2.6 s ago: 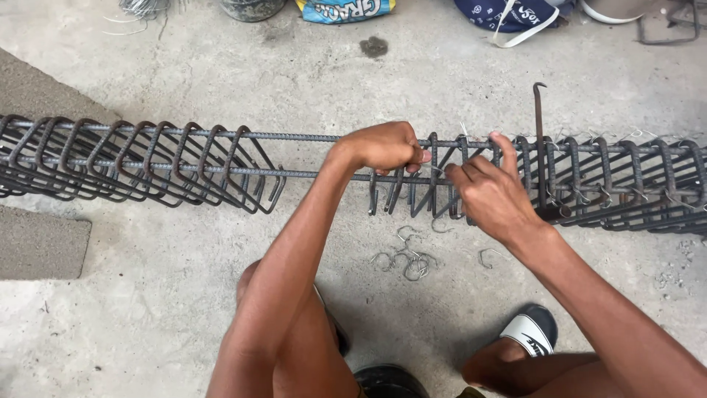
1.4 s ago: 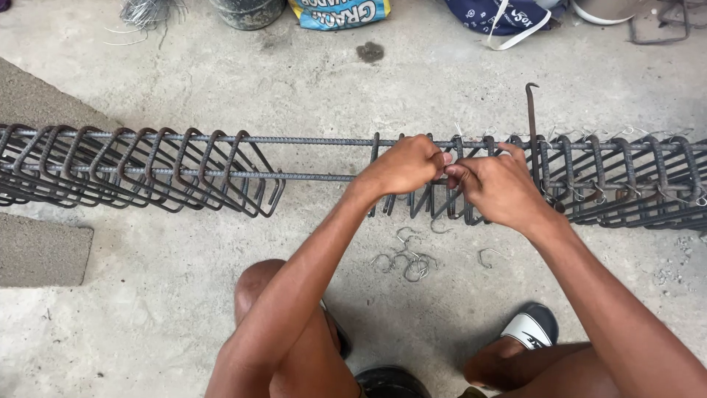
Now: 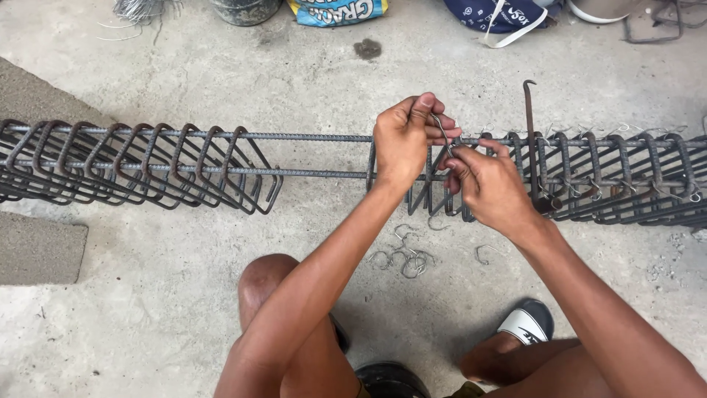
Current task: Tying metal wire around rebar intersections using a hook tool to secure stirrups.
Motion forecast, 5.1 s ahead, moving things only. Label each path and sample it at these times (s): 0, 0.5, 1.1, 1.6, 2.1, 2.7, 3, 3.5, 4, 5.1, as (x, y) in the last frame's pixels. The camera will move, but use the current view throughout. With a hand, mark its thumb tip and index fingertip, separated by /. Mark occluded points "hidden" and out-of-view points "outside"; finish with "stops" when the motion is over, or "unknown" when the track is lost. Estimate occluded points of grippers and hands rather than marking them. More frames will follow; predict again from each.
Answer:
thin metal tie wire: (445, 135) (457, 129) (461, 136) (449, 127) (446, 127) (438, 147) (441, 157) (435, 162) (431, 161) (437, 150)
left hand: (422, 96)/(440, 111) (451, 104)/(460, 104) (460, 122)/(472, 123) (446, 97)/(450, 104) (437, 100)/(441, 112) (426, 125)/(420, 129) (422, 143)/(414, 150) (416, 152)/(414, 154) (421, 152)/(414, 149) (432, 143)/(432, 145)
right hand: (451, 162)/(449, 174) (460, 143)/(448, 174) (458, 145)/(457, 190) (465, 157)/(463, 169) (470, 149)/(475, 143) (493, 176)/(495, 177) (464, 181)/(467, 183) (452, 181)/(456, 178) (451, 177)/(456, 177) (454, 165)/(450, 149)

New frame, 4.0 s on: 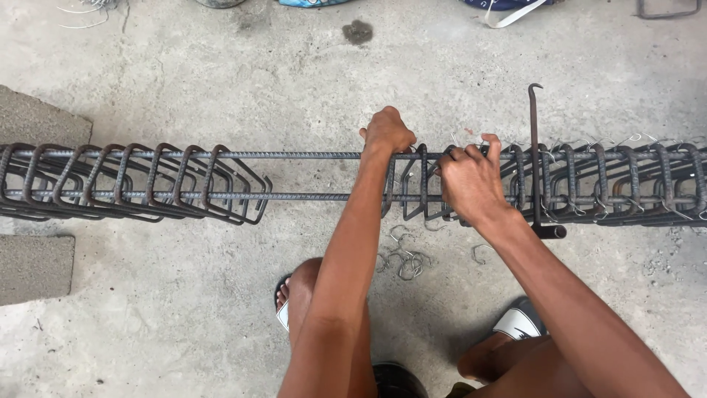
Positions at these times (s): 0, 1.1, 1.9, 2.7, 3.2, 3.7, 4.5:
metal rebar tying hook tool: (536, 164) (536, 164) (536, 164) (536, 164) (536, 164) (522, 177) (558, 196)
thin metal tie wire: (420, 150) (426, 139) (428, 145) (426, 145) (428, 137) (427, 137) (439, 133)
left hand: (409, 139)/(402, 136) (420, 131)/(420, 133) (421, 156)/(423, 146) (423, 167)/(422, 152) (416, 139)/(411, 134) (421, 138)/(421, 132) (443, 133)/(434, 135)
right hand: (442, 169)/(447, 169) (444, 157)/(440, 140) (439, 139)/(437, 108) (424, 147)/(425, 116) (544, 164)/(552, 153) (518, 207)/(529, 198) (588, 194)/(563, 193)

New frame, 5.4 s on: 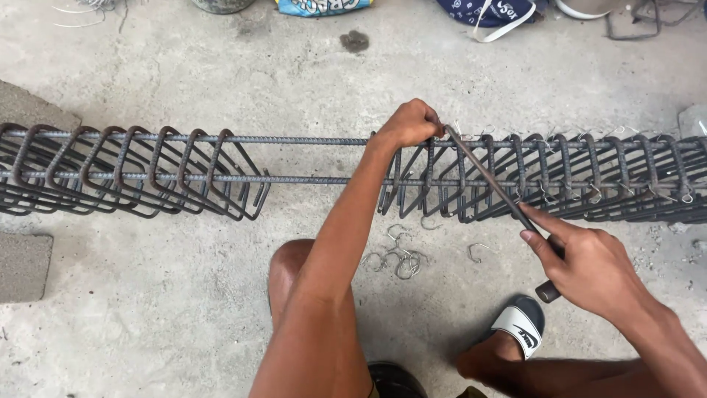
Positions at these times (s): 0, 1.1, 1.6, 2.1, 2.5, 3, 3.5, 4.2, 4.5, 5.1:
metal rebar tying hook tool: (503, 197) (482, 198) (481, 205) (480, 205) (498, 193) (504, 187) (500, 186) (504, 191) (498, 200) (492, 205)
thin metal tie wire: (442, 130) (429, 131) (425, 136) (424, 131) (428, 128) (432, 141) (432, 136) (425, 132) stops
left hand: (434, 135)/(443, 136) (430, 130)/(435, 122) (418, 131)/(427, 124) (423, 128)/(425, 122) (436, 122)/(425, 123) (432, 149)/(419, 136) (434, 144)/(423, 134) (429, 132)/(424, 130) (425, 134)/(422, 130) (430, 126)/(420, 132)
right hand: (532, 241)/(528, 210) (529, 256)/(507, 204) (517, 253)/(501, 212) (509, 245)/(497, 215) (519, 233)/(509, 199) (524, 225)/(514, 192) (518, 223)/(509, 192) (526, 228)/(514, 197) (519, 236)/(505, 203) (518, 238)/(502, 210)

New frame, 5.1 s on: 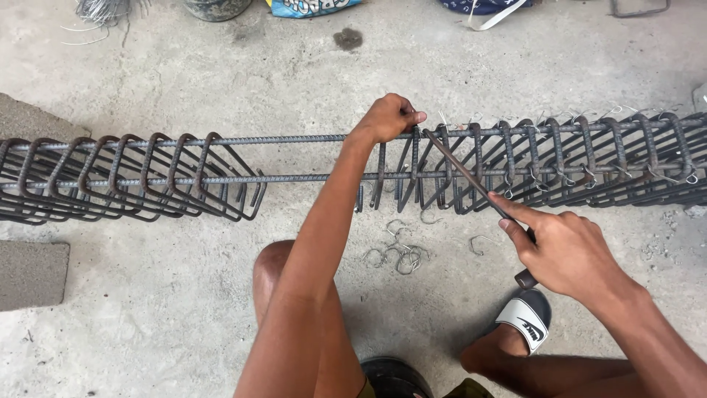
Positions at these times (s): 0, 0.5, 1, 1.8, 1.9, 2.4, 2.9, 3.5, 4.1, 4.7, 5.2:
metal rebar tying hook tool: (486, 195) (490, 194) (491, 180) (447, 158) (445, 156) (447, 153) (450, 151) (448, 156) (521, 151) (466, 178) (413, 184)
thin metal tie wire: (420, 126) (419, 125) (417, 126) (406, 129) stops
left hand: (425, 117)/(415, 124) (428, 117)/(416, 124) (427, 122)/(414, 127) (411, 182)/(400, 125) (410, 188)/(400, 127) (419, 185)/(403, 129) (425, 182)/(402, 130) (418, 178)/(403, 127) (378, 291)/(373, 284) (368, 270)/(367, 269) (375, 277)/(373, 273)
right hand: (513, 228)/(498, 200) (514, 225)/(499, 198) (516, 217)/(507, 187) (464, 182)/(451, 162) (462, 180)/(452, 160) (463, 182)/(453, 161) (462, 177)/(455, 157) (465, 181)/(455, 163) (541, 187)/(535, 158) (475, 217)/(479, 185) (414, 220)/(415, 201)

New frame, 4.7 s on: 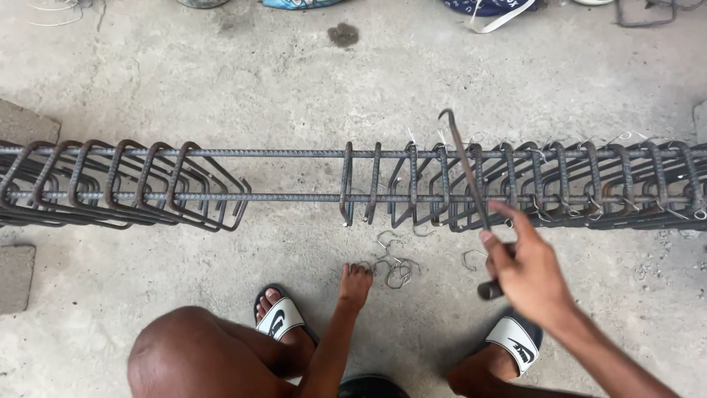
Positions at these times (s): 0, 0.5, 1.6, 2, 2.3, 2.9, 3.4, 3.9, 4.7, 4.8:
metal rebar tying hook tool: (476, 197) (418, 204) (420, 195) (430, 189) (419, 189) (441, 184) (467, 173) (448, 178) (485, 166) (496, 160)
curved metal tie wire: (366, 268) (373, 272) (368, 277) (370, 278) (373, 271) (373, 278) (404, 231) (419, 194) (426, 194) (424, 204)
left hand: (363, 276)/(363, 274) (371, 284)/(369, 279) (360, 287)/(362, 285) (361, 285)/(362, 284) (367, 280)/(367, 280) (372, 282)/(364, 281) (412, 237)/(396, 238) (432, 186)/(418, 196) (428, 192)/(413, 201) (428, 201)/(409, 212)
right hand: (486, 241)/(490, 204) (419, 241)/(421, 219) (417, 225)/(420, 202) (428, 216)/(428, 193) (421, 217)/(422, 194) (442, 214)/(444, 191) (458, 203)/(464, 182) (442, 206)/(447, 185) (482, 195)/(485, 173) (498, 190)/(495, 168)

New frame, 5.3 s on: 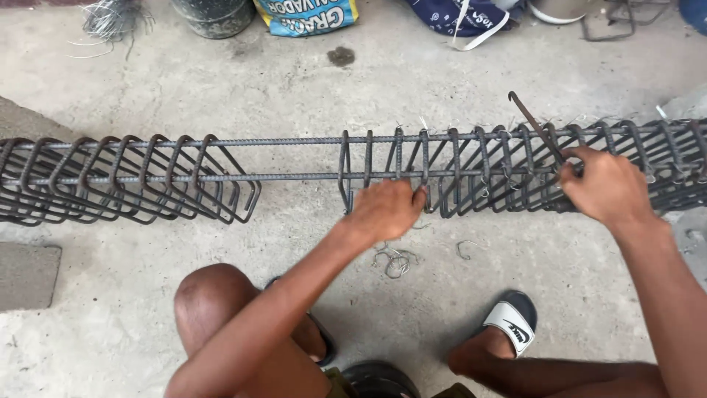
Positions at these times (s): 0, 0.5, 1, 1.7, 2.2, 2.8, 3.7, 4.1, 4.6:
curved metal tie wire: (420, 190) (402, 165) (414, 165) (428, 192) (420, 215) (427, 199) (438, 205) (440, 209) (434, 207)
left hand: (423, 187)/(403, 218) (402, 154)/(403, 175) (398, 150)/(408, 168) (422, 179)/(426, 203) (411, 216)/(395, 231) (413, 190)/(420, 196) (426, 197)/(430, 222) (429, 207)/(415, 226) (425, 197)/(412, 222)
right hand: (572, 174)/(572, 156) (568, 187)/(558, 163) (551, 162)/(550, 150) (438, 203)/(434, 200) (458, 214)/(437, 208) (443, 214)/(437, 219) (475, 216)/(453, 202) (486, 210)/(454, 199) (450, 215)/(456, 217)

